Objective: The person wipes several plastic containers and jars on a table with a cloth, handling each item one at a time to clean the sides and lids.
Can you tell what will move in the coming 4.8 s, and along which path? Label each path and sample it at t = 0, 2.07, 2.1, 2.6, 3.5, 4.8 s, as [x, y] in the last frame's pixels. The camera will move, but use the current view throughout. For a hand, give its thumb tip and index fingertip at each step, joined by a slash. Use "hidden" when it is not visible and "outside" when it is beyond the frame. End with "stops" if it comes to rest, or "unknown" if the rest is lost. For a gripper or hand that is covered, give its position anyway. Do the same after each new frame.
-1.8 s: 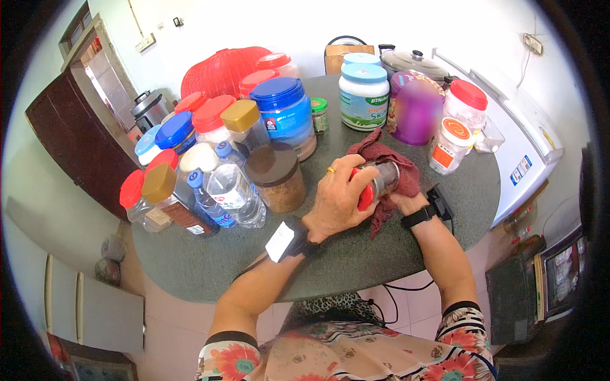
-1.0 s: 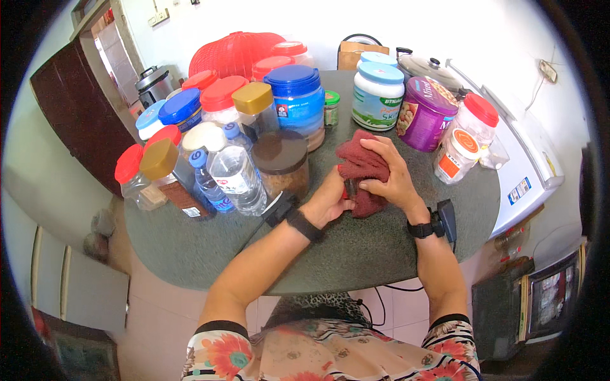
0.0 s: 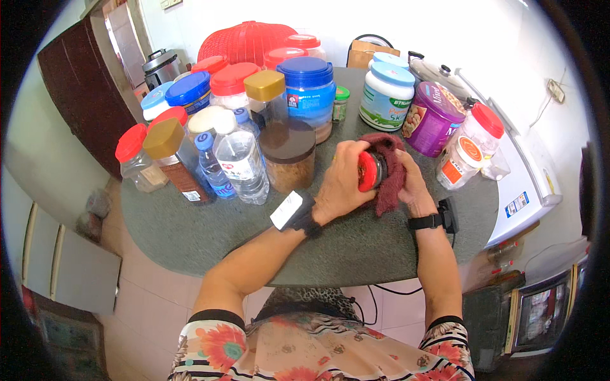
small glass jar with red lid: [373, 171] hidden hidden [366, 168] [366, 161] [366, 162]
maroon cloth: [389, 171] [372, 167] [372, 168] [388, 166] [390, 159] [383, 172]
left hand: [372, 188]/[369, 145] [364, 166]/[370, 151] [364, 166]/[370, 153] [374, 184]/[364, 145] [373, 177]/[352, 142] [375, 178]/[355, 141]
right hand: [396, 149]/[381, 140] [381, 166]/[384, 143] [380, 167]/[383, 145] [391, 160]/[387, 136] [403, 144]/[383, 133] [390, 146]/[372, 143]

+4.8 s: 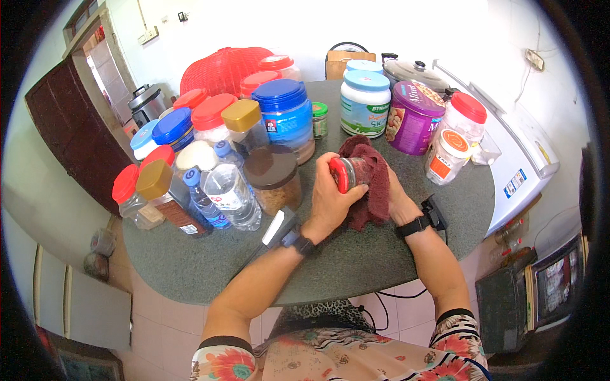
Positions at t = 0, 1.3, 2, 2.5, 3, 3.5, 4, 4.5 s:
small glass jar with red lid: [351, 173] [362, 195] [340, 170] [339, 173] [335, 169] [323, 150] stops
maroon cloth: [371, 180] [378, 185] [370, 181] [368, 182] [373, 176] [373, 177] [359, 182] [469, 138]
left hand: [362, 188]/[336, 155] [365, 206]/[365, 170] [349, 184]/[339, 158] [345, 188]/[335, 160] [343, 184]/[332, 155] [354, 198]/[352, 185] [351, 200]/[349, 165] [362, 192]/[357, 163]
right hand: [374, 153]/[356, 153] [371, 162]/[358, 151] [372, 153]/[366, 152] [370, 156]/[366, 154] [378, 150]/[375, 146] [376, 152]/[375, 147] [356, 177]/[360, 159] [484, 141]/[496, 134]

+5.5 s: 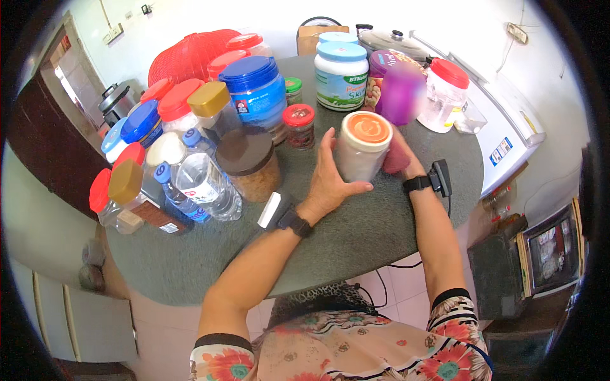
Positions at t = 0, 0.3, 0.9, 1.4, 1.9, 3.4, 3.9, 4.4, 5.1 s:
maroon cloth: [395, 156] [378, 125] [342, 140] [366, 130] [378, 143] [351, 144] [336, 156] [337, 158] [354, 147]
clear jar with orange and white lid: [362, 149] [347, 150] [352, 174] [348, 149] [337, 150] [317, 146] [313, 145] [312, 147] [326, 147]
left hand: [368, 184]/[327, 130] [359, 175]/[323, 126] [358, 167]/[340, 132] [363, 173]/[324, 129] [348, 174]/[305, 136] [338, 172]/[298, 136] [333, 168]/[292, 136] [332, 169]/[292, 141] [340, 184]/[303, 146]
right hand: [379, 121]/[364, 118] [383, 106]/[375, 95] [331, 106]/[334, 97] [370, 115]/[355, 113] [369, 125]/[361, 107] [369, 130]/[347, 123] [334, 167]/[328, 151] [334, 171]/[334, 144] [351, 145]/[346, 133]

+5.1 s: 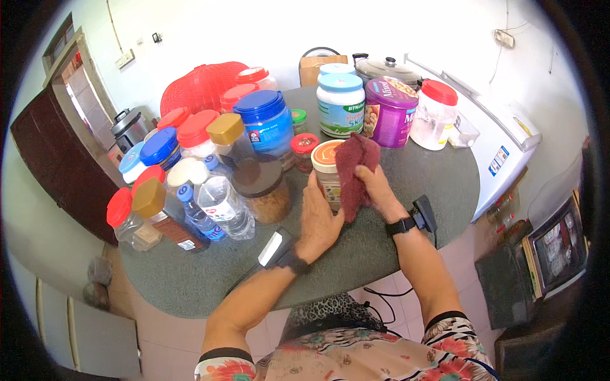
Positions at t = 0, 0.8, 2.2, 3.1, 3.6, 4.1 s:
maroon cloth: [356, 170] [342, 174] [352, 169] [360, 161] [349, 168] [347, 172]
clear jar with orange and white lid: [330, 171] [315, 171] [320, 175] [327, 177] [316, 172] [324, 180]
left hand: [344, 204]/[310, 171] [328, 189]/[302, 164] [339, 198]/[299, 163] [337, 198]/[306, 170] [338, 191]/[300, 159] [335, 187]/[302, 144]
right hand: [352, 168]/[347, 157] [338, 178]/[338, 159] [343, 173]/[343, 155] [341, 178]/[343, 150] [336, 189]/[335, 162] [349, 164]/[335, 174]

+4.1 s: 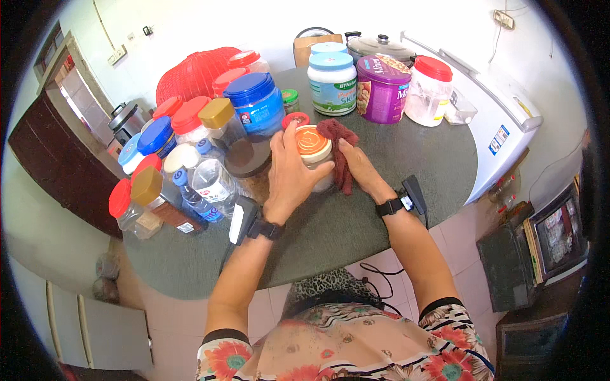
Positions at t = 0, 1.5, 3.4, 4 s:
maroon cloth: [339, 149] [338, 163] [336, 160] [328, 155]
clear jar with orange and white lid: [315, 157] [311, 189] [313, 186] [276, 164]
left hand: [326, 164]/[291, 123] [321, 215]/[310, 182] [324, 215]/[316, 188] [294, 197]/[241, 161]
right hand: [341, 141]/[328, 152] [335, 147]/[329, 147] [322, 151]/[309, 149] [325, 145]/[312, 130]

